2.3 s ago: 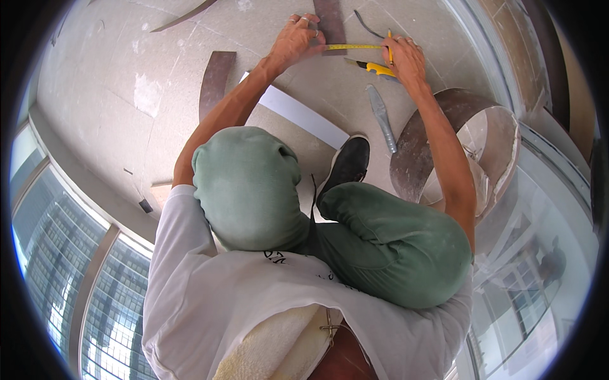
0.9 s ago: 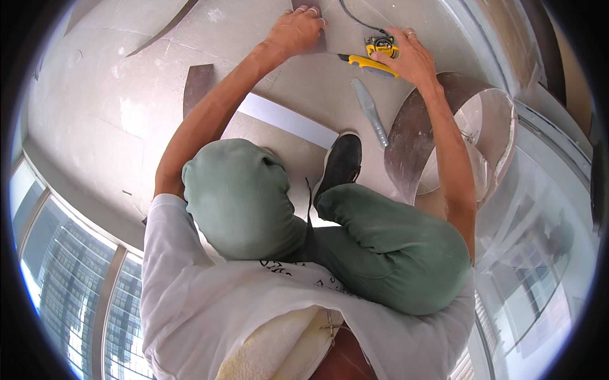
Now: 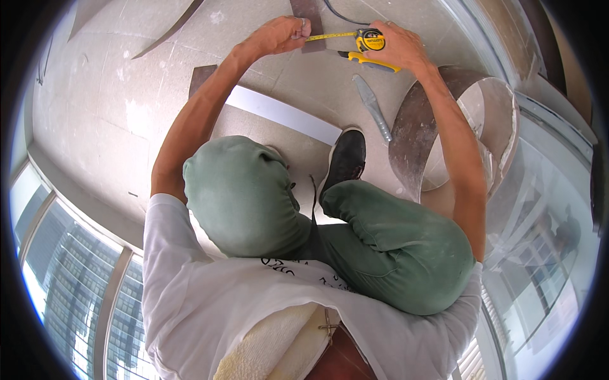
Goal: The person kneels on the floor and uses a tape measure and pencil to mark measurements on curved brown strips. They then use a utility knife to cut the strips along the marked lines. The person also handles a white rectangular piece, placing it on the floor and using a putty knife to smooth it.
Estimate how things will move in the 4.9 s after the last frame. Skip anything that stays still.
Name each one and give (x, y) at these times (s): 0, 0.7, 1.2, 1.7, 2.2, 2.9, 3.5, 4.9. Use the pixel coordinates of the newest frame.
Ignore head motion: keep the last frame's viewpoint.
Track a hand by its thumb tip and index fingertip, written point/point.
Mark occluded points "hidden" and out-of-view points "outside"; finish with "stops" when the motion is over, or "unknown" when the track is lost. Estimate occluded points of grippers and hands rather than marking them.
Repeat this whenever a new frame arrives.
yellow tape measure: (371, 40) (375, 45) (377, 47) (381, 50) (381, 50) (381, 50) (381, 50) (407, 40)
yellow pencil: hidden hidden (425, 50) (382, 32) (346, 48) (341, 53) (342, 51) (419, 40)
short straight brown strip: (309, 19) (312, 26) (311, 27) (309, 24) (308, 23) (307, 24) (303, 12) (297, 15)
left hand: (302, 40)/(303, 36) (297, 44)/(295, 41) (297, 42)/(300, 42) (302, 42)/(298, 42) (307, 42)/(295, 42) (303, 45)/(296, 43) (298, 40)/(295, 39) (302, 56)/(303, 39)
right hand: (367, 55)/(372, 28) (372, 58)/(376, 33) (374, 61)/(378, 34) (375, 17)/(373, 11) (337, 46)/(337, 48) (332, 52)/(334, 52) (332, 50)/(334, 48) (398, 42)/(418, 29)

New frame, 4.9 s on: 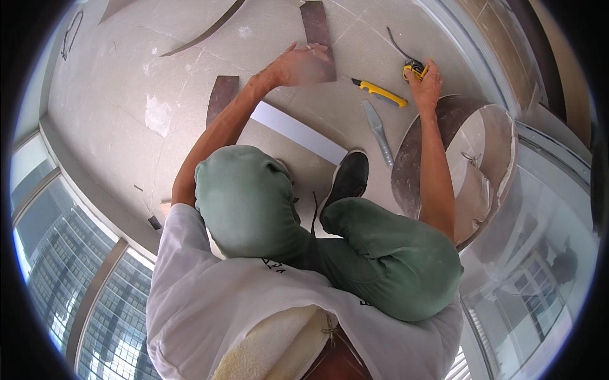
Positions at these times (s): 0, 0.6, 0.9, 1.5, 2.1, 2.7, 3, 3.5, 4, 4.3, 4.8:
yellow pencil: (424, 71) (439, 81) stops
short straight brown strip: (318, 40) (321, 40) (308, 67) (288, 67) stops
white rectangular strip: (294, 129) (296, 130) (283, 143) (276, 121) (278, 77) (273, 77) (273, 78) stops
left hand: (318, 79)/(321, 63) (269, 130)/(285, 108) (260, 136)/(279, 123) (255, 111)/(277, 101) (255, 50)/(269, 27) (252, 47)/(243, 32) (252, 48)/(246, 34) (252, 47)/(246, 34) (252, 46)/(243, 31) (267, 52)/(243, 32) (266, 51)/(244, 32)
right hand: (407, 73)/(426, 61) (325, 65)/(341, 46) (316, 91)/(320, 74) (297, 134)/(305, 101) (290, 122)/(301, 94) (286, 127)/(296, 96) (286, 126)/(296, 96) (299, 142)/(312, 122) (312, 109)/(316, 103) (308, 103)/(312, 102) (301, 98)/(305, 94)

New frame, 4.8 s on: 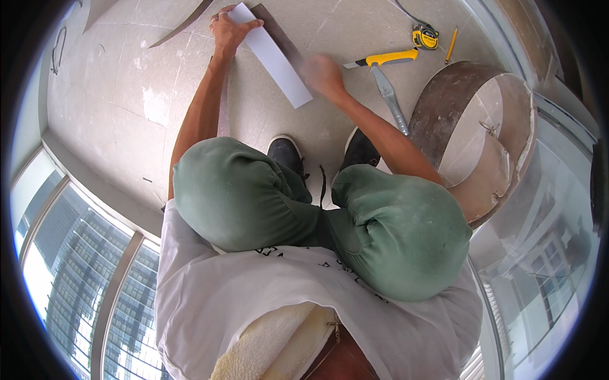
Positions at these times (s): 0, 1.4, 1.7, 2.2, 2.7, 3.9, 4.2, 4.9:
right hand: (304, 69)/(308, 65) (308, 67)/(313, 57) (307, 59)/(310, 48) stops

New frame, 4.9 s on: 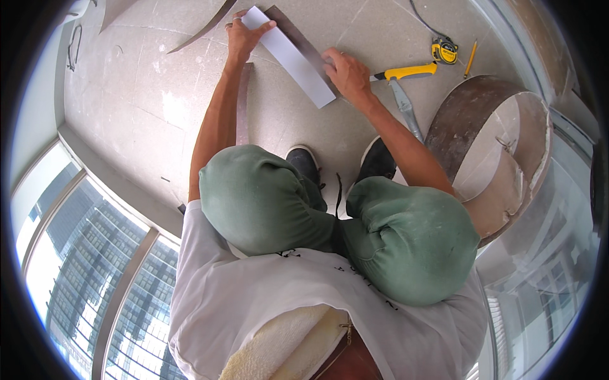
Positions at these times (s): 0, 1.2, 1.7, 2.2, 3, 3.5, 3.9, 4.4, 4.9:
grey metal knife: (405, 109) (405, 109) (402, 107) (392, 119) (281, 25) (282, 29) (325, 79) (342, 100) (291, 25)
left hand: (275, 26)/(246, 15) (278, 30)/(267, 23) (304, 71)/(279, 29) (305, 83)/(279, 33) stops
right hand: (325, 66)/(326, 57) (322, 65)/(324, 56) (395, 110)/(406, 96) (382, 129)/(392, 119) (289, 36)/(297, 32) (289, 45)/(299, 39) (330, 96)/(336, 90) (355, 132)/(360, 124) (298, 37)/(305, 29)

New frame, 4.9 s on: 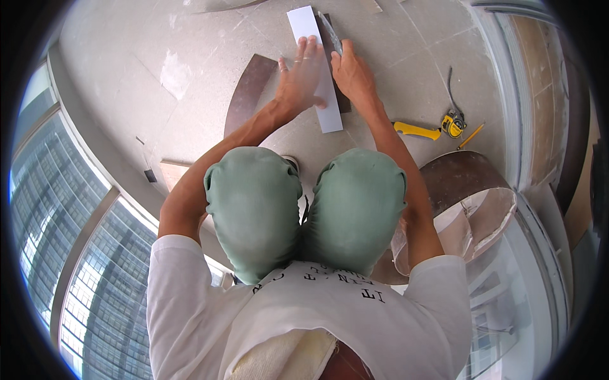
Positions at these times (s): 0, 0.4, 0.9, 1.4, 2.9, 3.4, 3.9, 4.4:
grey metal knife: (335, 42) (327, 38) (326, 42) (343, 119) (327, 39) (343, 128) (356, 97) (326, 37)
right hand: (335, 56)/(343, 50) (326, 51)/(336, 46) (325, 57)/(335, 49) (338, 131)/(348, 125) (324, 51)/(334, 51) (343, 139)/(352, 133) (354, 109)/(363, 99) (326, 50)/(336, 47)

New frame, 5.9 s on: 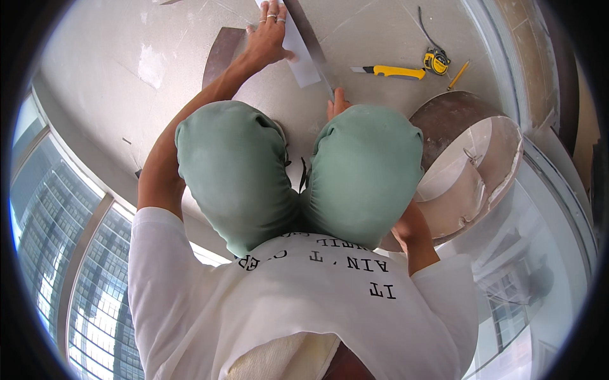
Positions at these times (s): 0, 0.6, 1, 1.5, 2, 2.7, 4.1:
grey metal knife: (328, 89) (298, 7) (292, 1) (292, 2) (325, 94) (298, 7) (345, 104)
left hand: (292, 58)/(283, 4) (287, 45)/outside (289, 50)/outside (289, 44)/outside (288, 51)/outside (289, 41)/outside (285, 41)/outside
right hand: (333, 104)/(341, 97) (302, 21)/(313, 16) (293, 10)/(301, 9) (293, 14)/(302, 14) (330, 111)/(339, 110) (299, 18)/(309, 18) (347, 125)/(356, 115)

